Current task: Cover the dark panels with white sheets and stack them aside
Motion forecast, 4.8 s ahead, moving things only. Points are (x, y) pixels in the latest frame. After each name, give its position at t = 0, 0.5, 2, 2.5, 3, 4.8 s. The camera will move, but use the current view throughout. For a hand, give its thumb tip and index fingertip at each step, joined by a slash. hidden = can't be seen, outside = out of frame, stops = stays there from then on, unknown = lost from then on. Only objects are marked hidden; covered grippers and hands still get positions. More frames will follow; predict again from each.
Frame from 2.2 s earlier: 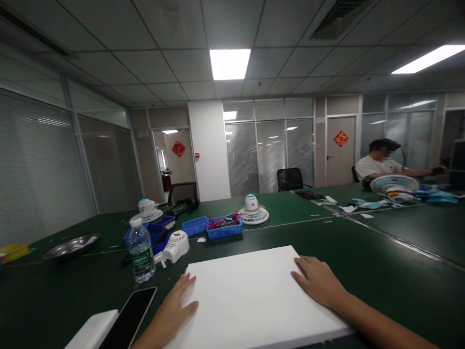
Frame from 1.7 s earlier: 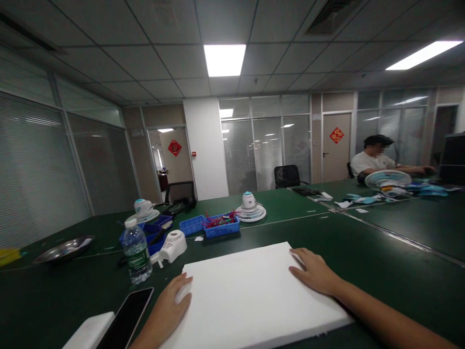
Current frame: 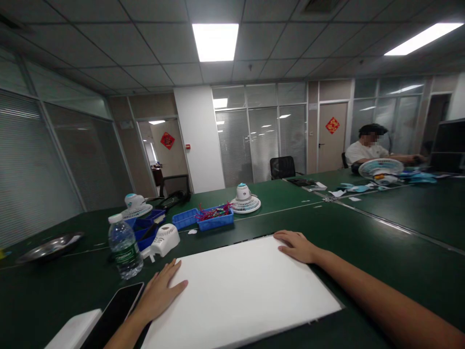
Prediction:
dark flat panel: hidden hidden (281, 314) (284, 309) (278, 301) (373, 229)
opaque white sheet: (236, 289) (236, 287) (235, 280) (238, 280) (245, 276) hidden
left hand: (185, 281)/(180, 263) (182, 282)/(180, 266) (179, 290)/(176, 273) (177, 287)/(176, 272) (184, 300)/(191, 277) (176, 288)/(177, 265)
right hand: (280, 248)/(273, 237) (286, 231)/(281, 228) (297, 243)/(293, 230) unknown

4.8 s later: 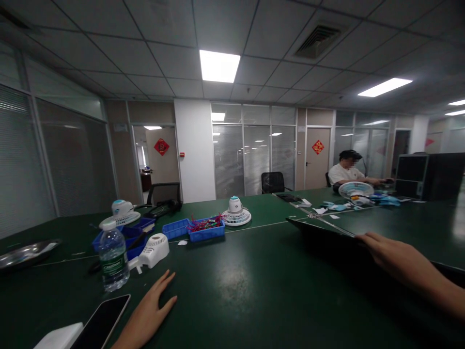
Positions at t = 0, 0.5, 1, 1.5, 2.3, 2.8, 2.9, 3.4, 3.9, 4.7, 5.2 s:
dark flat panel: (341, 242) (307, 260) (241, 293) (285, 324) stops
opaque white sheet: hidden hidden (352, 252) (352, 252) (352, 252) (352, 252) (352, 252) (352, 252) (329, 248) (309, 245) (239, 292)
translucent film sheet: hidden hidden (331, 301) (333, 297) (353, 276) (287, 276) (259, 288) (235, 292) (240, 297) (240, 297) hidden
left hand: (173, 294)/(174, 273) (176, 291)/(176, 274) (173, 278)/(178, 276) (182, 297)/(174, 280) (177, 296)/(173, 282) (175, 293)/(172, 281) (173, 289)/(173, 280) (177, 296)/(175, 276) (183, 303)/(181, 282) (181, 303)/(179, 282) (178, 302)/(177, 281)

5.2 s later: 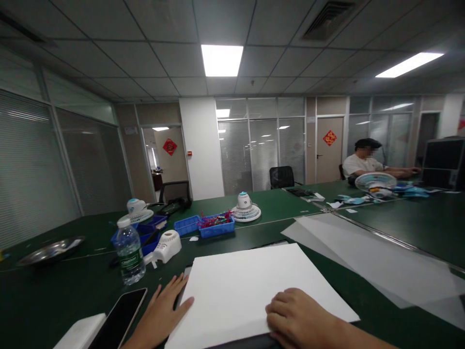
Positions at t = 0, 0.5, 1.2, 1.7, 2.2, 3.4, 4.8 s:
translucent film sheet: (378, 257) (378, 257) (383, 253) (339, 241) (254, 288) (253, 285) (248, 290)
left hand: (190, 297)/(188, 276) (191, 299)/(191, 277) (186, 300)/(186, 278) (186, 296)/(186, 278) (178, 290)/(186, 278) (189, 285)/(188, 283) (189, 285)/(186, 265)
right hand: (274, 330)/(277, 330) (285, 295)/(282, 288) (332, 251)/(338, 247) (312, 251)/(310, 252) (284, 327)/(276, 317) (287, 348)/(270, 315) (283, 342)/(262, 305)

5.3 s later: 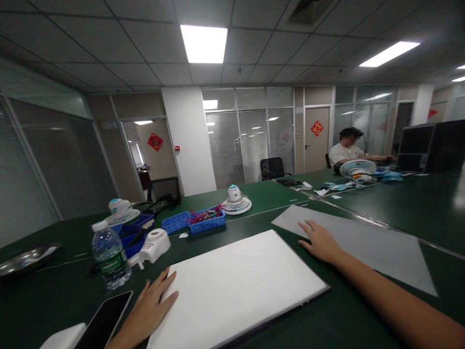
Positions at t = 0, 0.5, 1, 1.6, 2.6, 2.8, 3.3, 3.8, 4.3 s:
dark flat panel: (283, 314) (283, 314) (283, 314) (283, 314) (283, 314) (278, 308) (271, 299) (251, 302) (226, 310)
opaque white sheet: (232, 286) (232, 286) (232, 286) (232, 286) (232, 286) (230, 280) (233, 277) (232, 275) (230, 273)
translucent film sheet: (356, 242) (354, 245) (244, 285) (238, 288) (233, 287) (231, 280) (233, 277) (233, 274) (232, 272)
left hand: (175, 291)/(176, 272) (171, 290)/(172, 275) (172, 288)/(172, 274) (174, 292)/(172, 274) (175, 291)/(174, 273) (175, 290)/(174, 273) (165, 287)/(173, 277) (173, 294)/(182, 274) (170, 296)/(180, 276)
right hand: (298, 240)/(298, 227) (300, 234)/(305, 238) (258, 316)/(252, 303) (286, 247)/(287, 242) (284, 238)/(281, 238) (291, 231)/(283, 228) (295, 242)/(287, 228) (296, 227)/(293, 229) (267, 303)/(250, 294)

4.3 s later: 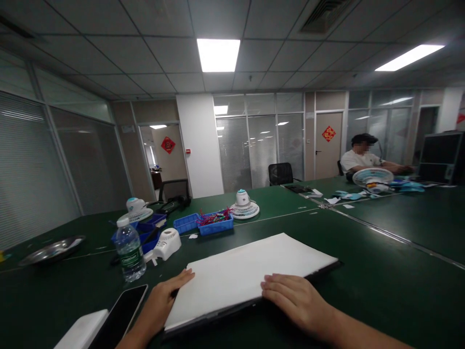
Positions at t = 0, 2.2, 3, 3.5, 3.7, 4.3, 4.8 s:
dark flat panel: (240, 306) (327, 321) (320, 287) stops
opaque white sheet: (243, 273) (339, 231) stops
translucent film sheet: hidden (244, 291) (251, 295) (252, 298) (250, 295) (240, 288) (240, 288)
translucent film sheet: (243, 273) (339, 231) (339, 231) (339, 231) (339, 231) (347, 229) (326, 242)
left hand: (186, 291)/(195, 274) (181, 272)/(188, 272) (189, 288)/(193, 277) (187, 286)/(192, 280) (187, 284)/(191, 275) (192, 283)/(194, 274) (187, 279)/(190, 270)
right hand: (277, 303)/(262, 294) outside/(247, 335) (253, 348)/(247, 341) unknown

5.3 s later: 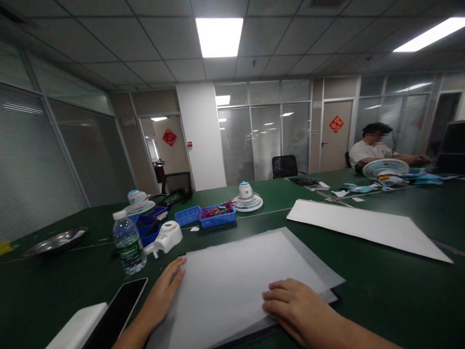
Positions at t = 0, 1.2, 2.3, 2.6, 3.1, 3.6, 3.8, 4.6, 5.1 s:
opaque white sheet: (367, 227) (367, 227) (367, 227) (367, 227) (367, 227) (367, 227) (370, 239) (246, 284) (235, 293)
translucent film sheet: (367, 227) (367, 227) (368, 227) (369, 231) (275, 256) (236, 289) stops
translucent film sheet: (251, 281) (235, 288) (241, 290) (241, 290) (241, 290) hidden hidden hidden hidden
left hand: (183, 271)/(187, 260) (184, 277)/(184, 262) (184, 281)/(188, 267) (186, 281)/(189, 267) (176, 271)/(182, 264) (183, 283)/(184, 262) (183, 284)/(185, 262) (183, 275)/(185, 262) (186, 281)/(185, 263)
right hand: (276, 319)/(262, 316) (282, 323)/(272, 277) (330, 232)/(333, 224) (332, 234)/(335, 235) (279, 281)/(270, 279) (284, 273)/(272, 260) (325, 238)/(322, 226) (276, 301)/(279, 301) (289, 268)/(286, 252)

